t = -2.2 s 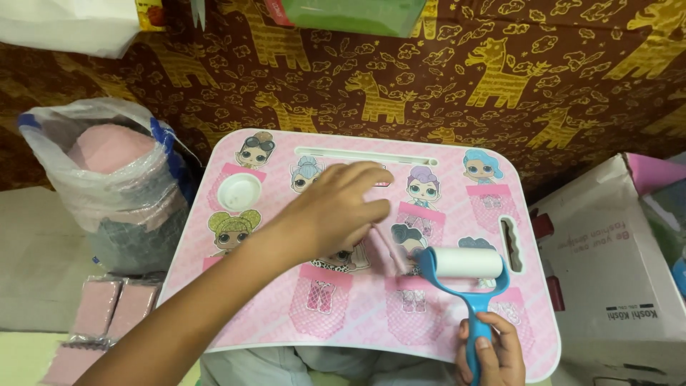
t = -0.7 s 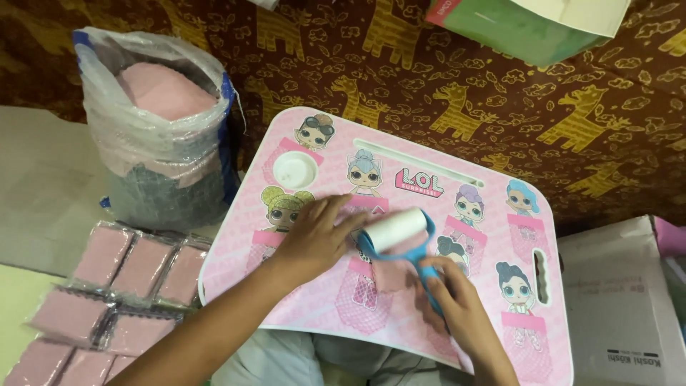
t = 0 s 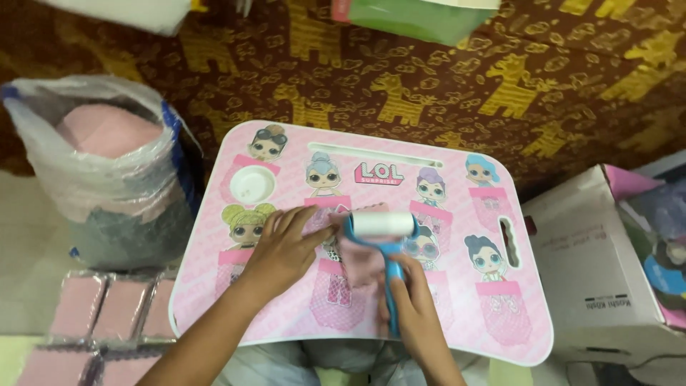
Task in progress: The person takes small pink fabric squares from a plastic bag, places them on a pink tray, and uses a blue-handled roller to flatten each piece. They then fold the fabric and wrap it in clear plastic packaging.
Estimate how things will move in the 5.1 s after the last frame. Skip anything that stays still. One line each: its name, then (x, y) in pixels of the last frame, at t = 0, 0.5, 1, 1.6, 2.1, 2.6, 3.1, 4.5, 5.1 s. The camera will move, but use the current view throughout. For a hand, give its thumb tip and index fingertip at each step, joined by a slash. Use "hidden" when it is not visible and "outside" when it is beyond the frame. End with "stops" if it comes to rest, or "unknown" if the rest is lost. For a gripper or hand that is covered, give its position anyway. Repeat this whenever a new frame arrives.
blue-handled lint roller: (389, 248) (401, 293) (379, 238) (410, 296) (383, 232) (402, 311) (393, 228) (403, 286) (376, 228)
pink fabric square: (364, 255) (368, 237) (367, 263) (373, 240) (364, 256) (371, 241) (362, 248) (366, 236) (359, 253)
left hand: (307, 246)/(331, 229) (305, 248)/(334, 228) (309, 241)/(329, 214) (314, 245)/(341, 224) (312, 241)/(328, 208) (311, 248)/(339, 227) (310, 247)/(336, 227) (310, 247)/(338, 228) (309, 241)/(323, 213)
right hand: (393, 278)/(387, 261) (416, 328)/(407, 310) (403, 259)/(384, 248) (433, 320)/(418, 310) (396, 253)/(381, 244) (415, 348)/(407, 326) (395, 256)/(392, 238) (423, 307)/(412, 305) (388, 246)/(378, 239)

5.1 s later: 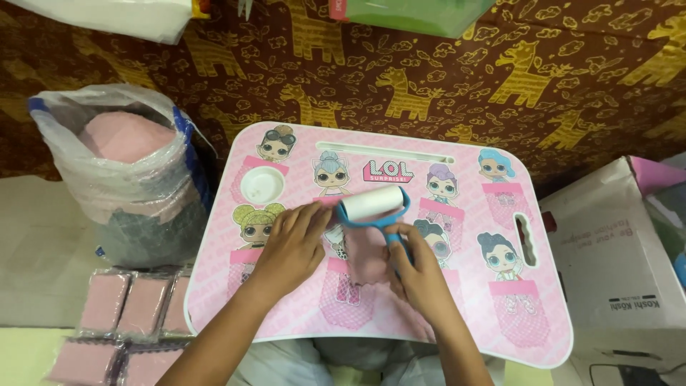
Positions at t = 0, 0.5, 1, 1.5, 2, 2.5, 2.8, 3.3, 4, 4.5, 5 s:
blue-handled lint roller: (384, 224) (408, 293) (426, 260) (454, 15) outside (416, 52) stops
pink fabric square: (367, 250) (376, 236) (378, 254) (380, 244) (379, 242) (382, 245) (382, 245) (380, 240) (379, 229) (378, 235) (378, 234)
left hand: (317, 239)/(329, 210) (318, 243)/(344, 223) (324, 249)/(347, 223) (322, 242)/(346, 221) (316, 238)/(343, 219) (347, 227)/(346, 203) (350, 226)/(340, 215) (354, 215)/(361, 204) (355, 213)/(363, 203) (348, 231)/(361, 226) (349, 249)/(354, 246)
right hand: (396, 242)/(385, 235) (419, 324)/(411, 312) (443, 311)/(434, 285) (460, 102)/(459, 43) outside (424, 198)/(416, 178) (401, 224)/(397, 203) (401, 217)/(402, 198) (402, 215)/(403, 207) (405, 232)/(402, 224) (403, 256)/(399, 248)

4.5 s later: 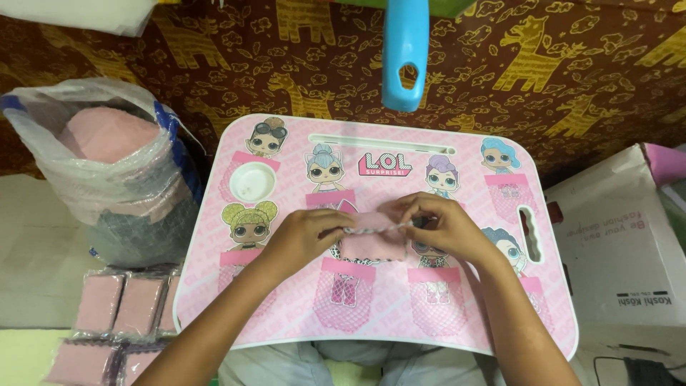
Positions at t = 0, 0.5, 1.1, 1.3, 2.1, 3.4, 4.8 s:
blue-handled lint roller: (406, 30) (406, 30) (406, 30) (406, 30) (406, 30) (406, 30) (407, 269)
left hand: (342, 231)/(355, 226) (342, 250)/(347, 247) (343, 256)/(345, 254) (345, 260)/(345, 255) (332, 221)/(351, 214) (319, 239)/(346, 216) (322, 241)/(345, 220)
right hand: (401, 232)/(398, 223) (399, 257)/(395, 249) (395, 263)/(391, 256) (395, 262)/(389, 255) (374, 300)/(367, 278) (481, 10)/outside (434, 297)/(420, 294)

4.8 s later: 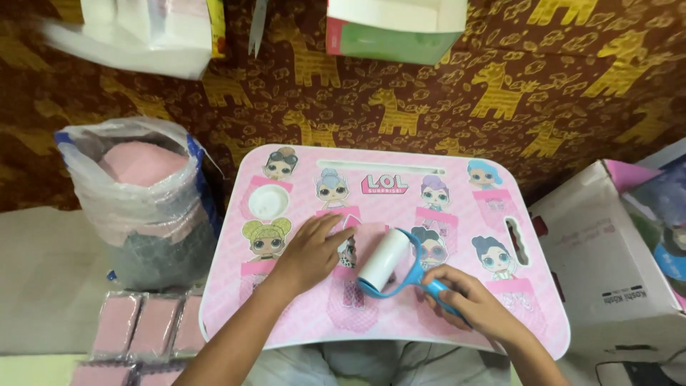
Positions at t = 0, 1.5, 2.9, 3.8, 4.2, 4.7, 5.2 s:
blue-handled lint roller: (411, 274) (397, 256) (405, 254) (416, 295) (392, 243) (412, 298) (393, 249)
pink fabric square: (372, 242) (373, 262) (373, 256) (373, 246) (370, 257) (371, 246) (379, 261)
right hand: (436, 292)/(424, 290) (404, 282)/(397, 261) (429, 257)/(415, 257) (428, 323)/(417, 303) (396, 264)/(391, 248) (425, 328)/(415, 307) (416, 258)/(397, 254)

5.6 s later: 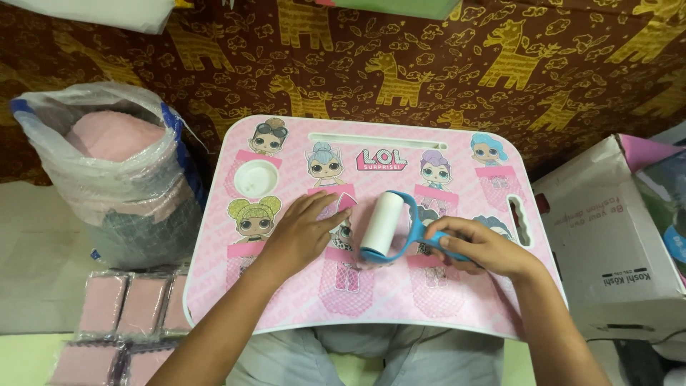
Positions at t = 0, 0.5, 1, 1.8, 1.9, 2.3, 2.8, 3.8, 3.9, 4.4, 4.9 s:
blue-handled lint roller: (413, 233) (387, 220) (425, 248) (480, 262) (482, 261) (485, 258) (470, 267) (388, 236) (403, 249) (400, 249) (397, 246)
pink fabric square: (364, 231) (375, 239) (370, 231) (373, 243) (372, 242) (394, 228) (373, 232) (375, 240) (365, 219) (374, 236) (374, 238)
left hand: (324, 230)/(348, 213) (325, 231)/(336, 225) (327, 230)/(347, 213) (362, 228)/(382, 230) (362, 221)/(378, 226) (359, 218)/(379, 212) (332, 235)/(358, 221) (314, 223)/(339, 210) stops
right hand: (441, 239)/(424, 239) (412, 229)/(396, 228) (453, 261)/(434, 257) (505, 284)/(491, 275) (505, 283)/(492, 274) (508, 283)/(496, 273) (491, 290)/(478, 283) (409, 247)/(398, 246) (424, 263)/(414, 261) (409, 277)/(400, 258) (407, 274)/(399, 256)

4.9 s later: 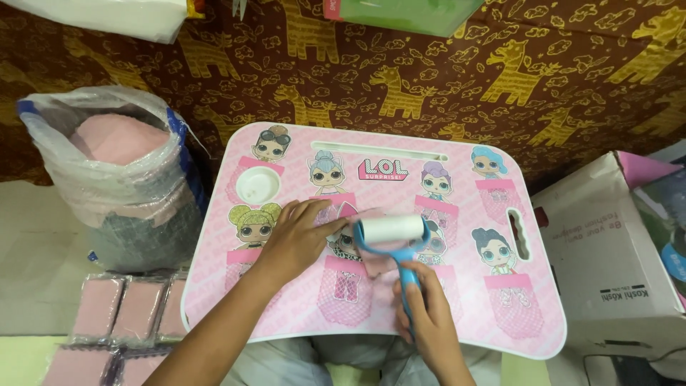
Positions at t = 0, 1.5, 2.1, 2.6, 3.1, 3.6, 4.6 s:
blue-handled lint roller: (400, 255) (397, 237) (432, 280) (394, 232) (427, 294) (446, 207) outside
left hand: (318, 234)/(345, 221) (323, 234)/(342, 225) (318, 235)/(347, 221) (318, 235)/(346, 223) (318, 235)/(348, 220) (337, 232)/(350, 215) (315, 235)/(349, 221)
right hand: (410, 284)/(401, 265) (424, 246)/(407, 244) (451, 297)/(437, 292) (402, 252)/(393, 243) (443, 319)/(430, 308) (461, 275)/(451, 234) (439, 10)/outside

